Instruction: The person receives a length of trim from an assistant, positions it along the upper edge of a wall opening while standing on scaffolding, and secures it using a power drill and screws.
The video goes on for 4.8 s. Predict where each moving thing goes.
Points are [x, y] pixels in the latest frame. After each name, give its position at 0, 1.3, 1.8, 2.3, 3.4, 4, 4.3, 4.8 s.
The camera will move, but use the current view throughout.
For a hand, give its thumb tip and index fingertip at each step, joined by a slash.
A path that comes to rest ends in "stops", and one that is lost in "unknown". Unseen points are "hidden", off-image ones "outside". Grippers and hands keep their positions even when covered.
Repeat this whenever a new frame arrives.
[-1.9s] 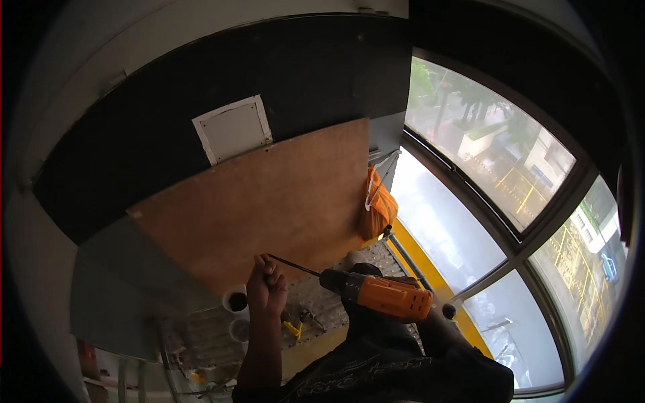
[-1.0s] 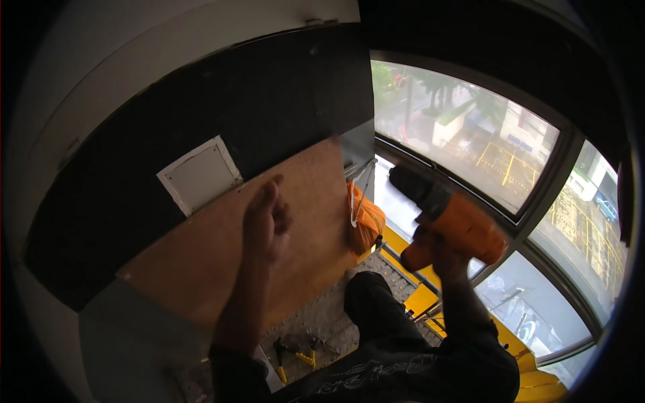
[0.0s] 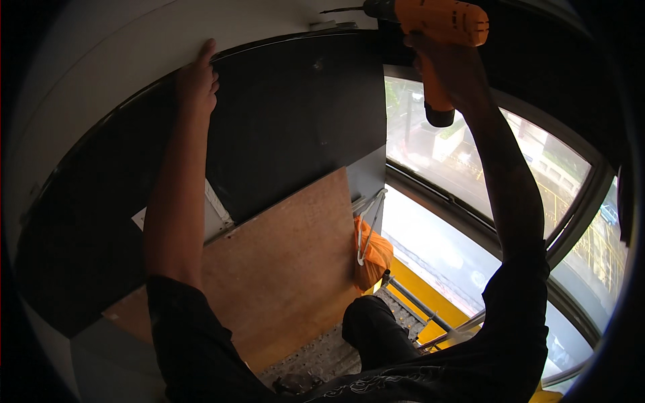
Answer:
orange cordless drill: [435, 20] [421, 19] [416, 17] [401, 38] [434, 390] [447, 383] [437, 355] [532, 118]
small black screw: hidden hidden hidden hidden [308, 345] [318, 357] [316, 327] hidden
left hand: [217, 40]/[212, 53] [219, 39]/[216, 52] [218, 40]/[216, 52] [212, 46]/[210, 59] [296, 344]/[304, 339] [304, 349]/[319, 353] [297, 318]/[312, 319] [220, 124]/[227, 131]
right hand: [408, 41]/[415, 39] [399, 35]/[403, 31] [392, 38]/[400, 36] [386, 60]/[392, 40] [429, 395]/[427, 374] [434, 395]/[439, 376] [434, 363]/[421, 345] [510, 125]/[501, 118]

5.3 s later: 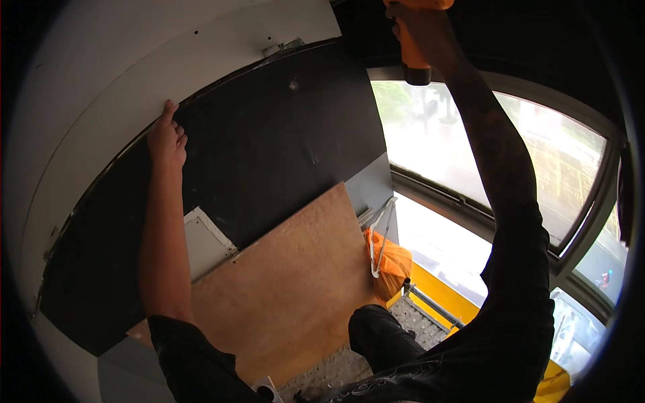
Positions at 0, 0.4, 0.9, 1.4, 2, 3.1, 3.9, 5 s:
orange cordless drill: [415, 12] [416, 15] [413, 13] [407, 36] [406, 34] [403, 31] outside [386, 377]
left hand: [171, 98]/[179, 102] [172, 98]/[180, 103] [172, 97]/[179, 103] [172, 96]/[176, 106] [172, 96]/[176, 105] [172, 96]/[178, 101] [175, 94]/[182, 103] outside
right hand: [394, 9]/[397, 4] [398, 8]/[400, 3] [392, 7]/[392, 5] [393, 6]/[392, 3] [390, 4]/[390, 3] [382, 1]/outside [384, 8]/[385, 9] [379, 389]/[375, 375]

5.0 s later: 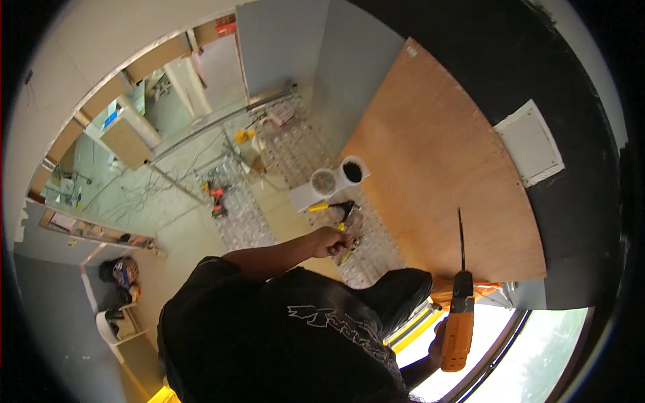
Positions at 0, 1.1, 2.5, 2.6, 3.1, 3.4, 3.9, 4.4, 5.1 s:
orange cordless drill: [459, 330] [424, 322] [309, 245] [305, 223] [382, 289] [427, 303] [395, 292] [328, 277] [348, 357]
small black screw: hidden hidden [266, 164] [266, 135] [398, 134] [464, 146] [442, 133] [422, 118] [487, 216]
left hand: [348, 234]/[348, 239] [323, 249]/[324, 255] [260, 149]/[265, 155] [263, 127]/[270, 133] [249, 205]/[247, 204] [240, 210]/[240, 216] [227, 201]/[229, 203] [221, 170]/[223, 173] [258, 121]/[262, 127]
right hand: [447, 325]/[459, 321] [442, 337]/[441, 343] [301, 261]/[313, 238] [290, 237]/[306, 216] [366, 276]/[387, 277] [409, 274]/[420, 272] [384, 260]/[397, 259] [325, 243]/[340, 246] [347, 323]/[370, 327]

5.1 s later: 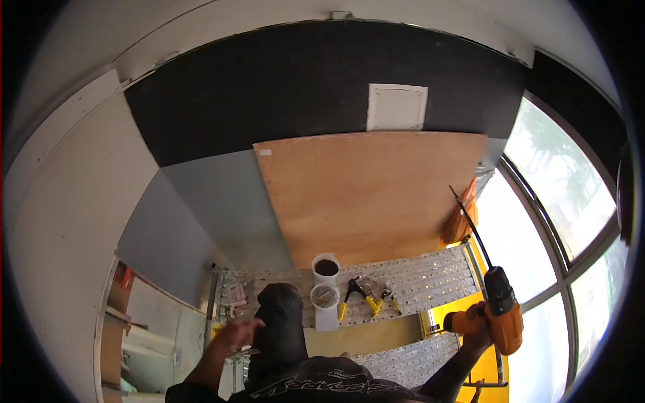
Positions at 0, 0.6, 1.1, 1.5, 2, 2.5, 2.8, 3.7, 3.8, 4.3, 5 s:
orange cordless drill: [503, 317] [502, 292] [476, 270] [469, 242] [499, 168] [506, 219] [516, 238] [490, 225] [483, 219] [467, 191] [388, 4]
small black screw: [451, 187] [439, 153] [433, 144] [410, 116] [435, 44] hidden hidden [428, 66] [423, 60] [415, 41] outside
left hand: [256, 324]/[261, 323] [246, 116]/[236, 94] [264, 21]/outside [262, 19]/outside [260, 21]/outside [292, 112]/[292, 109] [330, 230]/[327, 232] [269, 36]/[262, 11] [267, 20]/outside [260, 14]/outside [258, 13]/outside
right hand: [480, 315]/[487, 299] [480, 284]/[483, 274] [461, 261]/[462, 252] [453, 228]/[457, 222] [472, 162]/[484, 149] [496, 207]/[504, 195] [502, 232]/[514, 217] [460, 208]/[475, 195] [454, 203]/[470, 191] [443, 174]/[460, 166] [366, 1]/outside

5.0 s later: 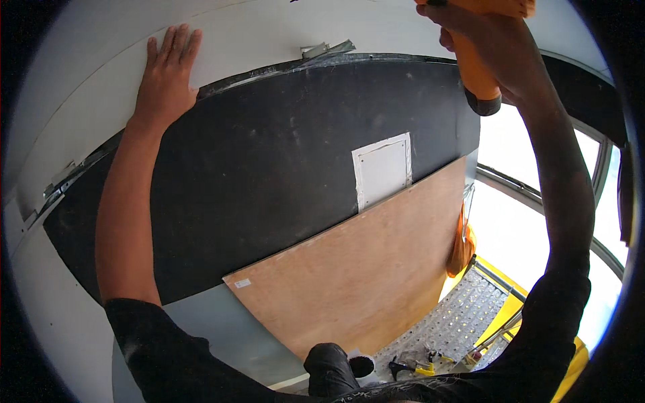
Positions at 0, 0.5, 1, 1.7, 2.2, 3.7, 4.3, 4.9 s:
orange cordless drill: [476, 20] [475, 34] [477, 36] [458, 45] [451, 38] [456, 51] [458, 49] [475, 26]
left hand: [185, 77]/[201, 26] [184, 77]/[201, 26] [179, 77]/[200, 27] [183, 76]/[202, 27] [184, 73]/[206, 23] [185, 76]/[201, 27] [196, 78]/[205, 24] [209, 92]/[208, 32]
right hand: [432, 11]/[436, 2] outside outside [411, 2]/outside outside [408, 8]/outside [408, 5]/outside [447, 40]/[443, 34]

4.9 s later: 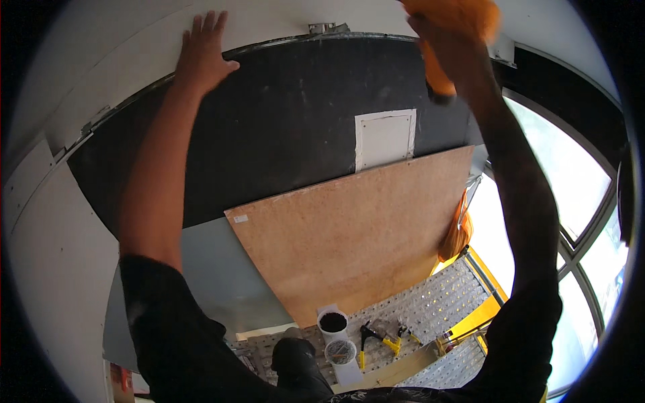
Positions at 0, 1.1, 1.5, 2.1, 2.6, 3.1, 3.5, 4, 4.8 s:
orange cordless drill: [453, 18] outside outside outside outside outside outside outside outside
small bunch of black screws: hidden hidden hidden hidden [308, 312] [320, 312] [339, 318] [382, 348] hidden
left hand: [230, 56]/[230, 11] [340, 320]/[340, 317] [331, 320]/[327, 311] [323, 314]/[319, 314] [316, 310]/[315, 312] [322, 308]/[323, 308] [345, 316]/[347, 314] [389, 346]/[393, 347] [413, 358]/[409, 362]
right hand: [421, 28]/[423, 23] outside outside outside outside outside outside outside outside

